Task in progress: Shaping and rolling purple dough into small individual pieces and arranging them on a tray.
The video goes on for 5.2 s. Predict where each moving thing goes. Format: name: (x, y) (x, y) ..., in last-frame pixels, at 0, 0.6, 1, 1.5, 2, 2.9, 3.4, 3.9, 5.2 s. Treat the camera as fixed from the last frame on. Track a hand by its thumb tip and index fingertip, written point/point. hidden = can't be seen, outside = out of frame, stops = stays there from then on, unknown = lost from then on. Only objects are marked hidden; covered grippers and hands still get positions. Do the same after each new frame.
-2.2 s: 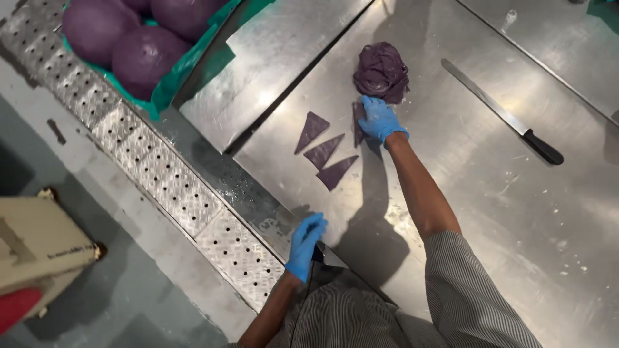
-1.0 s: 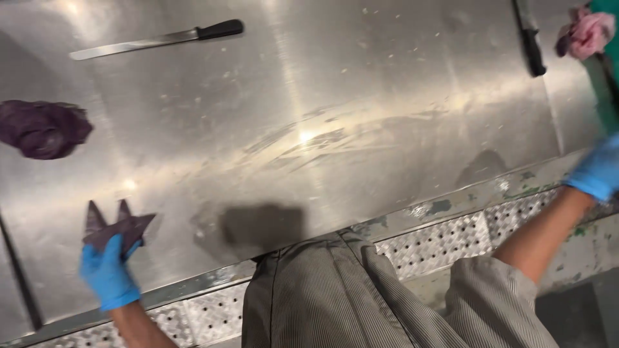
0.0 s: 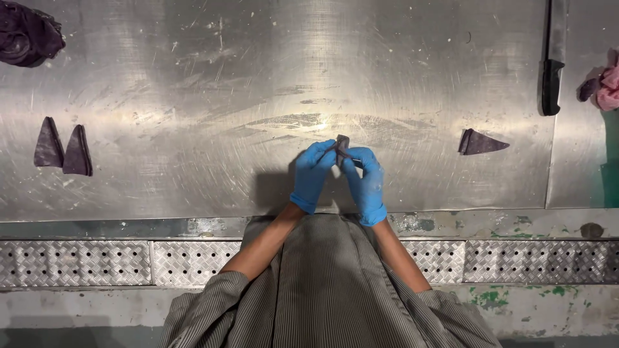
purple dough triangle: (341, 146) (317, 154) (327, 150) (330, 146) (326, 131) (320, 137) (318, 146) (315, 145) (311, 139)
purple dough triangle: (350, 158) (486, 137) (429, 131) stops
left hand: (332, 153)/(336, 145) (305, 151)/(308, 150) (324, 158)/(324, 150) (343, 192)/(334, 174) (352, 189)/(338, 157) (311, 177)/(311, 160) (304, 173)/(310, 166) (313, 163)/(309, 155) (311, 161)/(307, 154)
right hand: (343, 162)/(343, 157) (472, 142)/(476, 140) (349, 138)/(328, 141) (329, 141)/(325, 139) (321, 102)/(318, 106) (344, 169)/(339, 155) (332, 170)/(330, 163) (327, 169)/(325, 164) (317, 159)/(321, 151)

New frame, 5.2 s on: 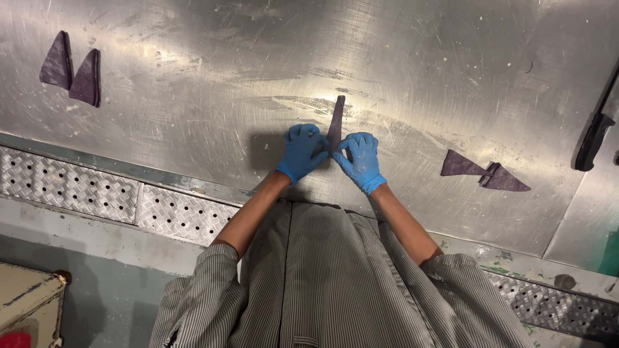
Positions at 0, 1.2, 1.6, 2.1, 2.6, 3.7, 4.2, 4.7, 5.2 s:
purple dough triangle: (335, 132) (337, 126) (338, 120) (341, 110) (355, 133) (408, 217) (454, 283) (465, 298) (511, 324)
left hand: (327, 155)/(325, 146) (330, 152)/(332, 141) (333, 145)/(335, 133) (346, 132)/(353, 114) (346, 132)/(355, 127) (395, 220)/(405, 206) (442, 282)/(455, 265) (446, 292)/(460, 283) (491, 314)/(505, 313)
right hand: (334, 154)/(341, 147) (337, 150)/(338, 141) (336, 147)/(339, 130) (342, 133)/(346, 121) (359, 137)/(363, 108) (410, 225)/(431, 195) (455, 290)/(480, 267) (465, 305)/(491, 293) (495, 327)/(516, 318)

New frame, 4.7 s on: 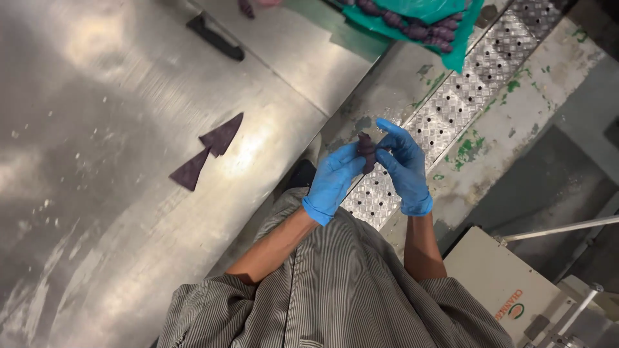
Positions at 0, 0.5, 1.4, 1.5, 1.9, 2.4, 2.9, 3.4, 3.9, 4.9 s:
purple dough triangle: (367, 153) (416, 126) outside outside outside outside hidden hidden hidden hidden
purple dough triangle: (190, 171) (190, 171) (190, 171) (190, 171) (190, 171) (190, 171) (190, 171) (292, 112) (295, 116) (280, 107)
left hand: (361, 163)/(366, 143) (405, 135)/(416, 120) outside outside (412, 8)/(404, 4) (318, 87)/(318, 87) (258, 124)/(235, 126) (287, 119)/(282, 117) (313, 125)/(306, 124) (334, 123)/(302, 115)
right hand: (375, 155)/(383, 124) (425, 137)/(430, 112) outside outside outside outside outside (310, 111)/(305, 127) (278, 112)/(276, 119) (253, 92)/(254, 98)

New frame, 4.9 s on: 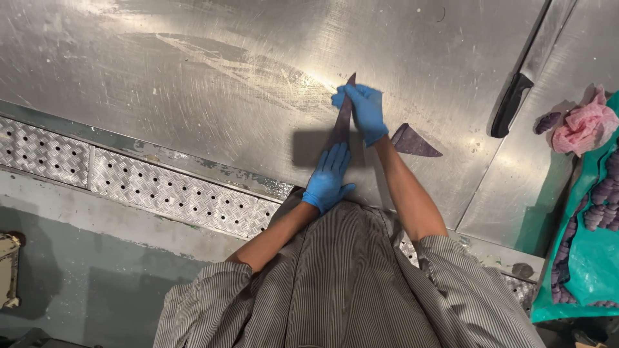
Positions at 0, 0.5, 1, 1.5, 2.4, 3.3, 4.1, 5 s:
purple dough triangle: (342, 121) (345, 107) (331, 122) (318, 135) (330, 133) (328, 131) (329, 128) (331, 124)
left hand: (354, 187)/(348, 151) (357, 188)/(347, 152) (330, 179)/(327, 161) (298, 159)/(302, 155) (321, 147)/(316, 135) (321, 157)/(315, 155) (321, 157)/(321, 151) (324, 150)/(323, 143)
right hand: (347, 88)/(340, 90) (363, 18)/(353, 24) (347, 144)/(349, 133) (327, 166)/(326, 155) (339, 155)/(340, 154) (328, 159)/(337, 155) (332, 156)/(332, 150) (329, 154)/(331, 140)

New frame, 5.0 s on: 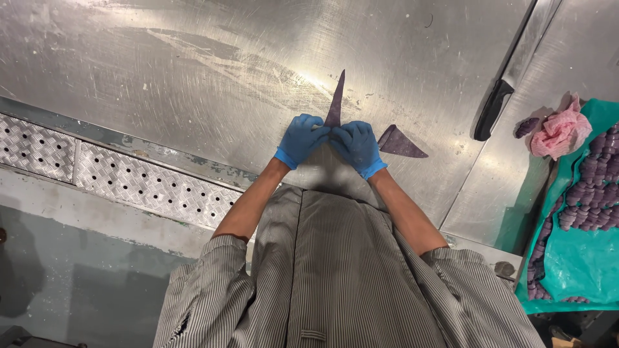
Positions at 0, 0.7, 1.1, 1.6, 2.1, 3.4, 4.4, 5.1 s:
purple dough triangle: (335, 111) (336, 111) (335, 111) (339, 120) (352, 135) (371, 143) (408, 157) (493, 177)
left hand: (327, 138)/(327, 131) (331, 137)/(330, 123) (330, 134)/(331, 122) (334, 119)/(337, 112) (352, 150)/(361, 139) (365, 151)/(372, 139) (394, 167)/(407, 151) (477, 183)/(488, 160)
right hand: (332, 141)/(335, 127) (336, 134)/(337, 124) (334, 137)/(338, 122) (346, 130)/(368, 100) (357, 144)/(358, 111) (378, 151)/(384, 116) (410, 168)/(427, 135) (498, 186)/(516, 158)

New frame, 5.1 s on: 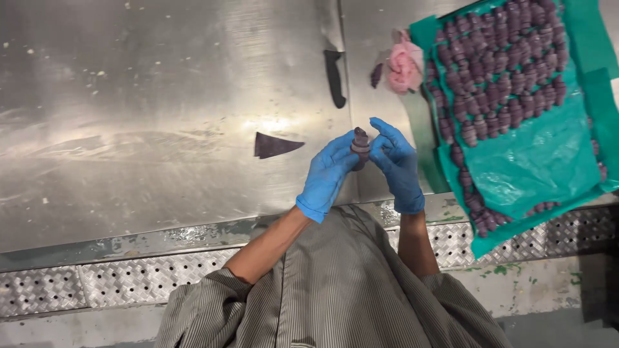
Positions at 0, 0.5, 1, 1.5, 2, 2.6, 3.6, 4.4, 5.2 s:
purple dough triangle: (360, 148) (423, 138) (590, 99) (565, 83) (583, 67) (583, 67) hidden hidden hidden
purple dough triangle: (275, 146) (275, 146) (316, 94) (286, 119) (292, 137) (268, 151) (259, 168) (258, 153) (261, 146)
purple dough triangle: hidden hidden hidden hidden hidden (302, 158) (345, 119) stops
left hand: (354, 159)/(355, 134) (412, 135)/(403, 114) (303, 114)/(293, 86) (259, 128)/(263, 110) (281, 144)/(278, 138) (283, 158)/(281, 141) (277, 176)/(269, 160) (291, 189)/(288, 186) (302, 198)/(291, 169)
right hand: (370, 153)/(375, 121) (427, 146)/(418, 130) (576, 106)/(587, 107) (559, 90)/(570, 82) (503, 74)/(502, 68) (299, 156)/(292, 147) (294, 175)/(290, 179) (272, 146)/(265, 147) (272, 141)/(266, 142)

